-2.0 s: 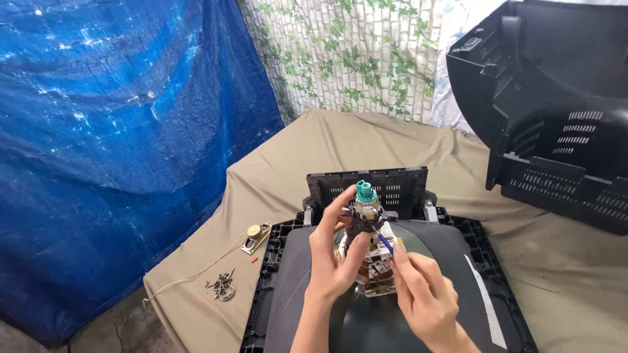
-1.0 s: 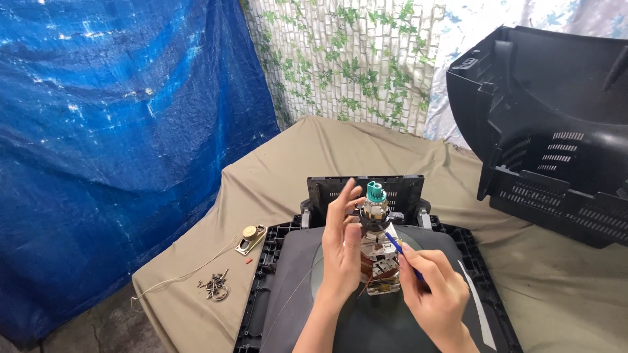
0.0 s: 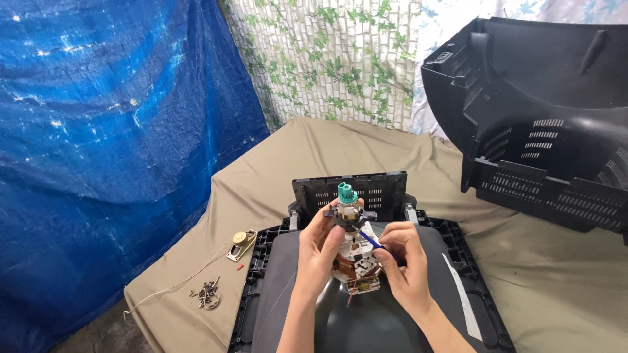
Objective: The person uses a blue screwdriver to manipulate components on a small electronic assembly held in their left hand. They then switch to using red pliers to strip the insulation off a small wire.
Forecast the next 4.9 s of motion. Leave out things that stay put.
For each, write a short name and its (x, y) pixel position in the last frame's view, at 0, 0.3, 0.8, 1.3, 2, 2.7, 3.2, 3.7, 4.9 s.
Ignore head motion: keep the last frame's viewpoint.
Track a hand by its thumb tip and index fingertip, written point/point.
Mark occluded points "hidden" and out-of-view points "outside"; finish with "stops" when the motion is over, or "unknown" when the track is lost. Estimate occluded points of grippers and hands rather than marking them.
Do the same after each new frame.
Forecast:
blue screwdriver: (382, 250) (382, 251) (397, 249) (396, 254) (396, 257) (384, 251) (378, 250) (387, 261) (400, 267)
left hand: (344, 230)/(347, 198) (347, 229)/(339, 193) (350, 228)/(346, 227) (356, 231)/(344, 212) (353, 235)/(345, 206) (352, 235)/(344, 205) (347, 225)/(343, 206) (355, 224)/(351, 206) (352, 224)/(349, 207)
right hand: (374, 251)/(383, 241) (376, 254)/(384, 248) (389, 249)/(399, 245) (390, 251)/(399, 245) (405, 254)/(402, 253) (384, 251)/(388, 249) (378, 256)/(379, 259) (391, 269)/(384, 264) (407, 270)/(390, 267)

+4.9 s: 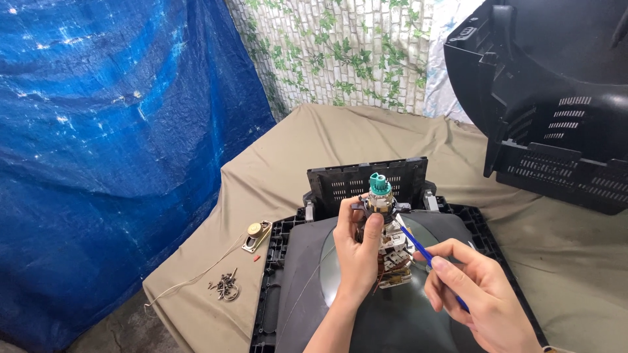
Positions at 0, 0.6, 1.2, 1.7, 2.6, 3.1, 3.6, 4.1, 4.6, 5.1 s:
blue screwdriver: (432, 261) (422, 251) (416, 247) (415, 256) (411, 244) (407, 247) (411, 240) (415, 240) (421, 253) (424, 256)
left hand: (380, 217)/(374, 198) (367, 213)/(374, 197) (365, 219)/(370, 198) (366, 221)/(370, 200) (367, 218)/(365, 196) (370, 216)/(368, 201) (371, 216)/(369, 199) (368, 219)/(366, 199) (367, 217)/(364, 196) (389, 229)/(366, 189)
right hand: (439, 265)/(420, 262) (423, 258)/(421, 266) (418, 254)/(420, 254) (416, 271)/(421, 272) (404, 245)/(408, 243) (403, 250)/(412, 243) (406, 240)/(411, 239) (414, 242)/(414, 235) (415, 250)/(426, 251) (417, 250)/(427, 250)

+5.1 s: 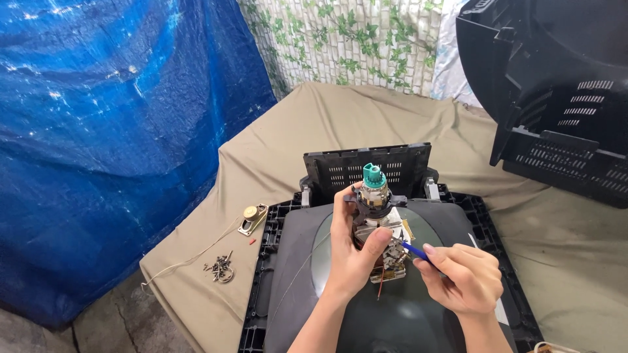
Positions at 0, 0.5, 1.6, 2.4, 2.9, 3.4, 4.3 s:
blue screwdriver: (428, 258) (427, 259) (424, 246) (449, 248) (458, 249) (490, 257) (433, 221)
left hand: (391, 231)/(367, 185) (383, 232)/(367, 183) (363, 220)/(364, 184) (367, 217)/(363, 185) (366, 215)/(364, 191) (367, 214)/(363, 191) (363, 216)/(359, 185)
right hand: (420, 250)/(431, 252) (417, 247)/(431, 251) (428, 248)/(421, 232) (442, 244)/(457, 247) (443, 253)/(462, 247) (519, 254)/(484, 254) (389, 208)/(388, 191)

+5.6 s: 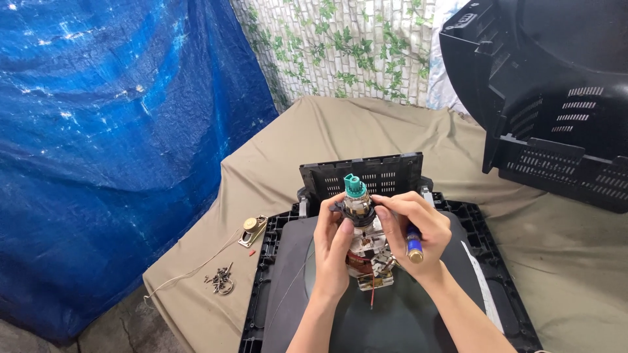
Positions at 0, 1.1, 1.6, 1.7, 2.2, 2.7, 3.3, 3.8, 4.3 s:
blue screwdriver: (414, 244) (415, 234) (425, 236) (427, 236) (423, 252) (415, 241) (435, 248) (441, 279) (411, 286)
left hand: (351, 224)/(350, 194) (364, 221)/(349, 181) (363, 214)/(353, 181) (365, 215)/(355, 182) (369, 226)/(351, 222) (350, 225)/(346, 228) (365, 230)/(359, 233) (355, 228)/(354, 195) (357, 235)/(349, 195)
right hand: (378, 208)/(377, 199) (382, 206)/(382, 207) (381, 205)/(381, 206) (382, 205)/(382, 206) (381, 213)/(381, 216) (380, 215)/(377, 212) (398, 213)/(406, 223) (470, 295)/(434, 255) (405, 286)/(397, 263)

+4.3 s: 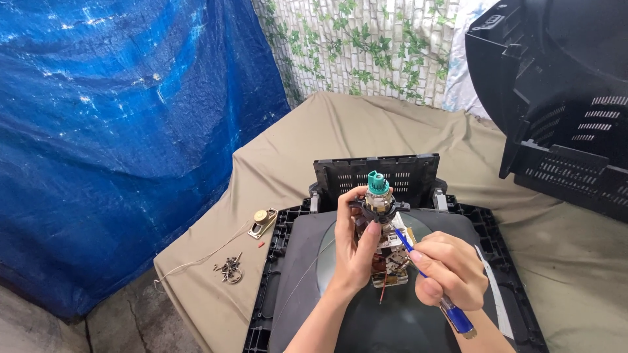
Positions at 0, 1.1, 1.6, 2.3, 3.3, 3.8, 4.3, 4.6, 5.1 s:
blue screwdriver: (430, 279) (409, 283) (408, 291) (402, 255) (400, 245) (437, 274) (488, 249) (457, 204) (416, 189)
left hand: (377, 227)/(370, 188) (378, 216)/(368, 187) (396, 230)/(373, 193) (350, 220)/(373, 191) (370, 218)/(375, 187) (378, 222)/(380, 186) (365, 213)/(378, 187) (366, 217)/(375, 186) (375, 220)/(374, 188)
right hand: (425, 279)/(416, 257) (387, 261)/(398, 261) (388, 265)/(395, 258) (410, 283)/(405, 249) (406, 265)/(408, 249) (425, 272)/(440, 258) (485, 254)/(479, 234) (453, 201)/(453, 192) (401, 189)/(445, 154)

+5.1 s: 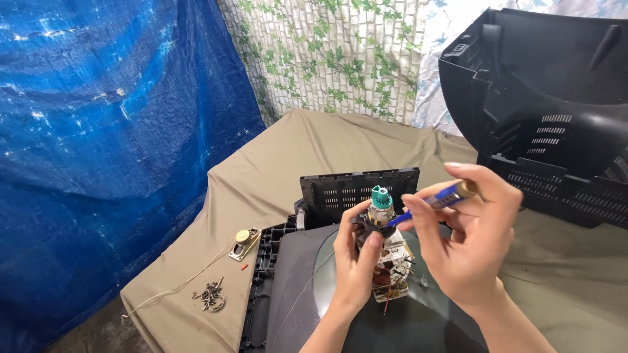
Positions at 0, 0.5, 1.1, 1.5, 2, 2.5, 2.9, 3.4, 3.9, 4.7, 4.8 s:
blue screwdriver: (428, 205) (380, 181) (378, 180) (371, 174) (414, 229) (438, 277) (424, 301) (439, 298) (424, 295) (431, 295) (419, 291)
left hand: (378, 236)/(374, 204) (364, 231)/(371, 202) (366, 229)/(374, 202) (381, 239)/(372, 199) (351, 225)/(370, 204) (387, 247)/(374, 205) (365, 232)/(373, 206) (387, 245)/(363, 214) (385, 239)/(362, 213) (391, 241)/(372, 208) (389, 241)/(373, 209)
right hand: (411, 205)/(457, 171) (358, 178)/(363, 137) (354, 179)/(358, 144) (352, 171)/(351, 144) (398, 229)/(424, 212) (430, 290)/(462, 290) (409, 311)/(442, 315) (432, 318)/(463, 315) (412, 316)/(434, 318) (418, 314)/(440, 315) (408, 310)/(422, 312)

